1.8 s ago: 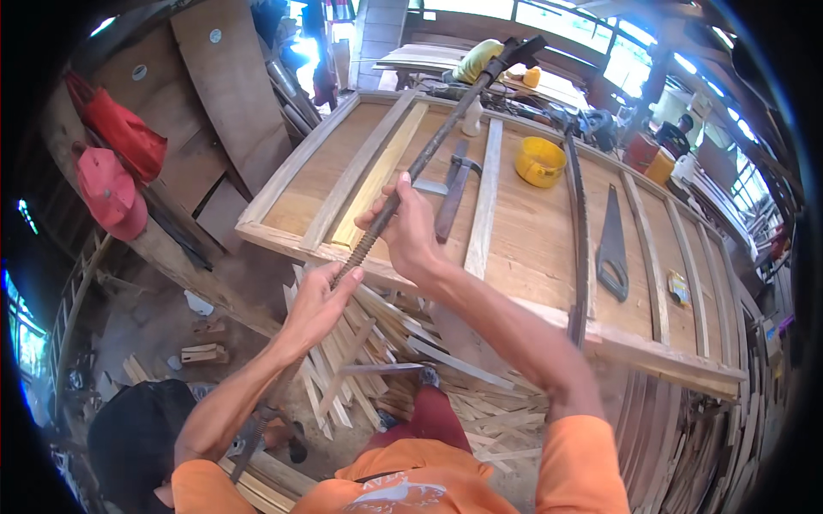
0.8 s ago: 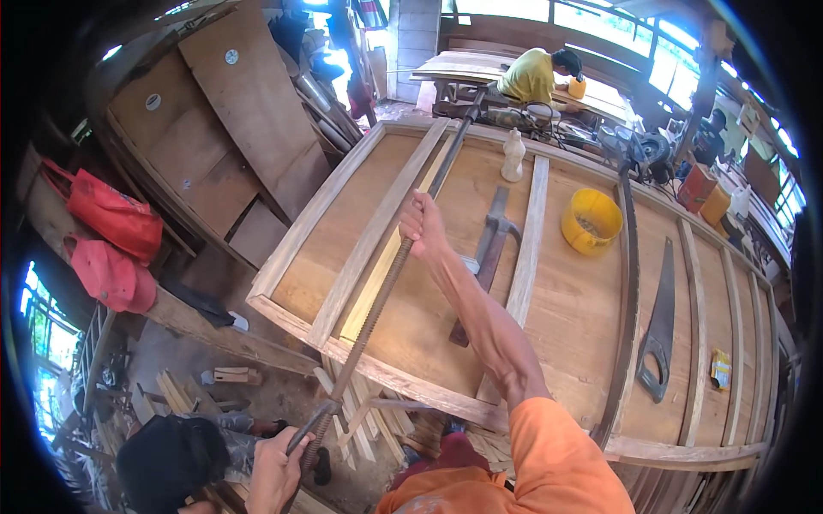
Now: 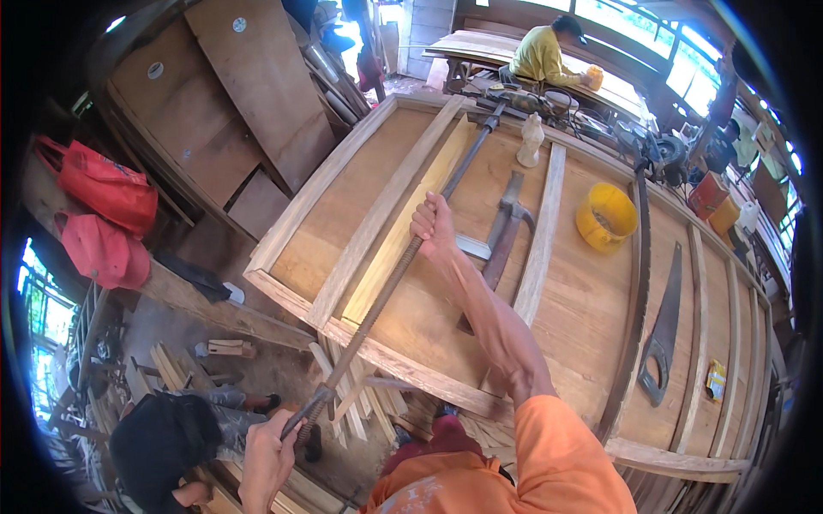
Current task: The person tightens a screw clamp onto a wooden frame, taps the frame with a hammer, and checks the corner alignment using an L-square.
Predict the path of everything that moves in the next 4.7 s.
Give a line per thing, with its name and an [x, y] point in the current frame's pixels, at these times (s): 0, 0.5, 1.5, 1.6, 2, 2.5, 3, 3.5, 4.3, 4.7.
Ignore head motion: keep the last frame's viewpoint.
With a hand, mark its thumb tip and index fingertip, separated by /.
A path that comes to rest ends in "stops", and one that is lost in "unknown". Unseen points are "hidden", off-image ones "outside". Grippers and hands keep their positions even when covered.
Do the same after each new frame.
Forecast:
long metal screw bar clamp: [404, 263] [401, 269] [427, 232] [434, 230] [427, 227] [436, 216] [435, 218] [444, 215] [411, 190] [423, 203]
left hand: [296, 425]/[299, 422] [305, 430]/[299, 416] [318, 456]/[310, 449] [317, 453]/[309, 445] [321, 461]/[310, 450] [318, 464]/[308, 457] [310, 480]/[299, 473] [303, 460]/[301, 462] [265, 443]/[254, 429] [282, 422]/[266, 409]
right hand: [427, 188]/[434, 205] [425, 195]/[430, 211] [480, 103]/[476, 112] [480, 108]/[483, 115] [486, 111]/[478, 117] [495, 108]/[470, 109] [485, 98]/[477, 106] [496, 103]/[487, 107] [487, 92]/[473, 99] [501, 101]/[483, 104]

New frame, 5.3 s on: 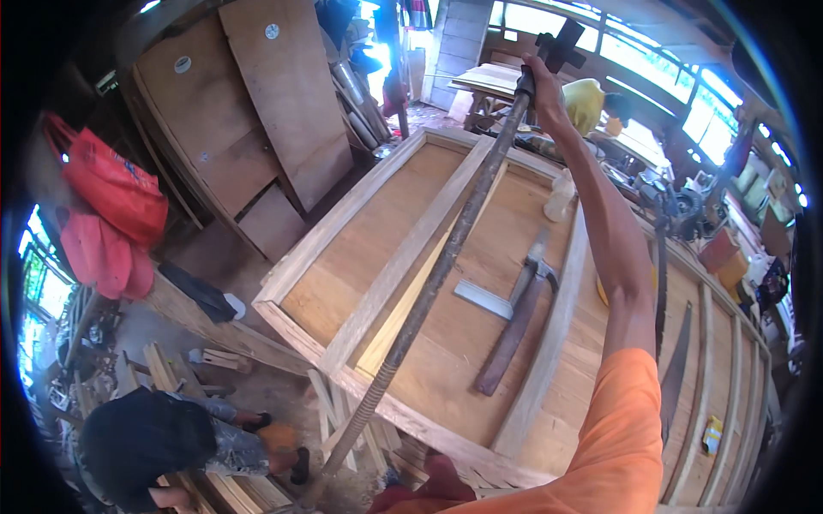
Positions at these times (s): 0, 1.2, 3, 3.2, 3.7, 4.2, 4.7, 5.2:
long metal screw bar clamp: [447, 257] [373, 444] [369, 466] [354, 490] [357, 475] [356, 481] [354, 502] [352, 491]
claw hammer with dark wooden handle: [516, 325] [516, 325] [516, 325] [516, 325] [516, 325] [520, 312] outside [515, 465]
left hand: outside/[314, 511] outside/[276, 492] outside outside outside outside stops

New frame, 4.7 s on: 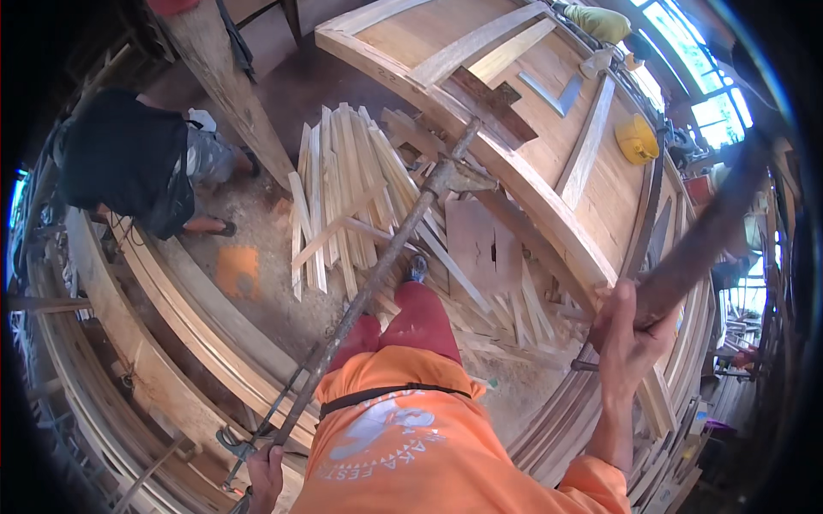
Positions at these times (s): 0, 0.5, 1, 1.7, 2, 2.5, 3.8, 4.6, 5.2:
long metal screw bar clamp: [369, 289] [364, 278] [366, 294] [382, 287] [392, 279] [385, 268] [407, 148] [410, 168] [419, 174]
claw hammer with dark wooden handle: [701, 244] [619, 173] [564, 131] [573, 138] [573, 138] [573, 138] [579, 142] [667, 134] [681, 153]
left hand: [277, 444]/[281, 452] [275, 444]/[280, 458] [282, 446]/[283, 462] [305, 453]/[305, 456] [301, 447]/[301, 451] [298, 431]/[294, 441] [313, 332]/[307, 353] [322, 303]/[316, 330] [321, 298]/[316, 319]
right hand: [623, 276]/[641, 277] [603, 211]/[616, 215] [528, 156]/[542, 163] [446, 157]/[489, 185] [461, 161]/[473, 193] [507, 173]/[430, 170] [570, 144]/[590, 156] [651, 155]/[657, 141] [668, 198]/[695, 159]

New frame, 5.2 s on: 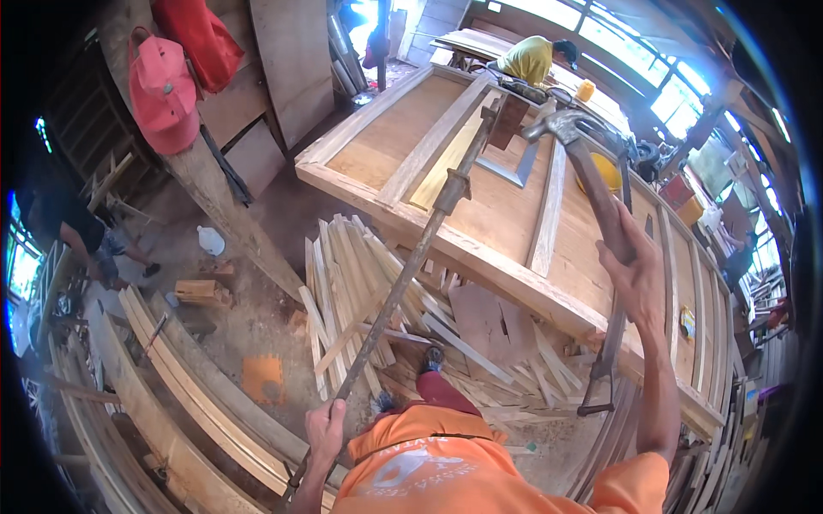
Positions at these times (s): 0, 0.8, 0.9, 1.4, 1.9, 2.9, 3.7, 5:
long metal screw bar clamp: [403, 283] [398, 276] [397, 290] [384, 288] [394, 292] [416, 296] [408, 300] [410, 291]
claw hammer with dark wooden handle: [599, 199] [571, 230] [599, 220] [583, 212] [593, 218] [535, 278] [560, 263] [577, 268]
right hand: [609, 238]/[622, 191] [572, 259]/[576, 222] [587, 242]/[597, 208] [575, 245]/[576, 210] [592, 264]/[603, 219] [560, 309]/[553, 273] [551, 294]/[551, 260] [547, 234]/[575, 216]

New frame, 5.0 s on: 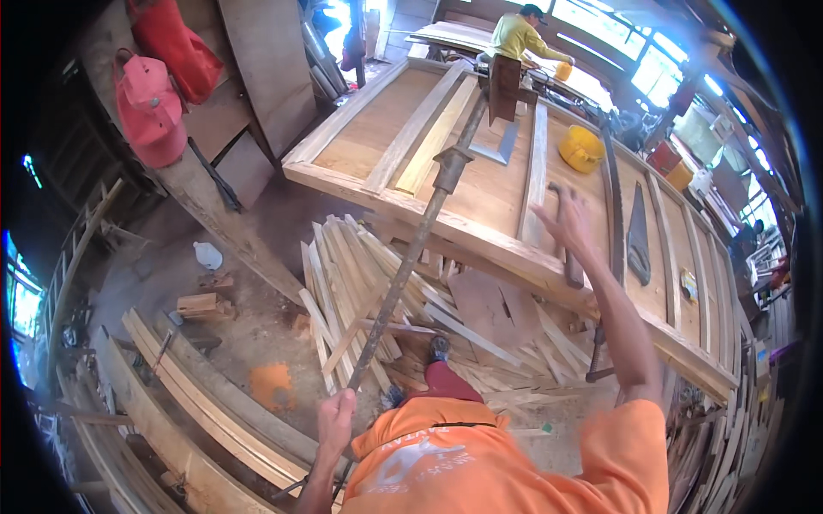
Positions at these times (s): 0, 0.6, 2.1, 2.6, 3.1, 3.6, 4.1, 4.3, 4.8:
long metal screw bar clamp: [404, 272] [434, 267] [377, 273] [381, 307] [385, 284] [423, 198] [449, 158] [451, 152] [448, 148]
left hand: [349, 389]/[350, 410] [369, 395]/[372, 422] [375, 316]/[360, 290] [331, 413]/[312, 383] [260, 464]/[246, 458] [306, 460]/[294, 471] [349, 398]/[344, 401] [359, 366]/[352, 372] [355, 326]/[350, 332]
right hand: [535, 203]/[561, 182] [462, 165]/[429, 127] [427, 146]/[400, 191] [501, 108]/[478, 141] [507, 130]/[479, 153] [485, 96]/[469, 110] [472, 76]/[471, 88] [475, 79]/[474, 89] [476, 86]/[471, 93]

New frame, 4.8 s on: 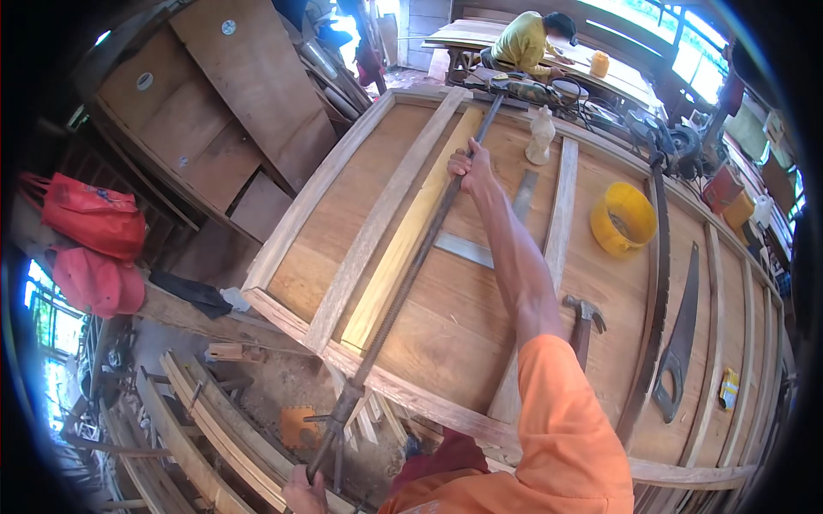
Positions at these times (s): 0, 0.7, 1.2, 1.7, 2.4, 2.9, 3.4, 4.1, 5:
long metal screw bar clamp: [415, 265] [379, 333] [368, 345] [366, 365] [362, 360] [360, 349] [363, 329] [352, 334] [362, 332]
left hand: [315, 467]/[309, 474] [314, 470]/[306, 476] [310, 482]/[308, 482] [305, 478]/[308, 489] [304, 471]/[309, 485] [303, 465]/[306, 478] [293, 461]/[298, 474] [290, 458]/[291, 469] [297, 469]/[298, 473]
right hand: [471, 133]/[464, 147] [471, 123]/[462, 128] [404, 411]/[390, 406] [350, 451]/[338, 426] [301, 451]/[333, 414] [301, 442]/[323, 407] [318, 447]/[313, 411] [316, 434]/[305, 421] [316, 411]/[306, 401]

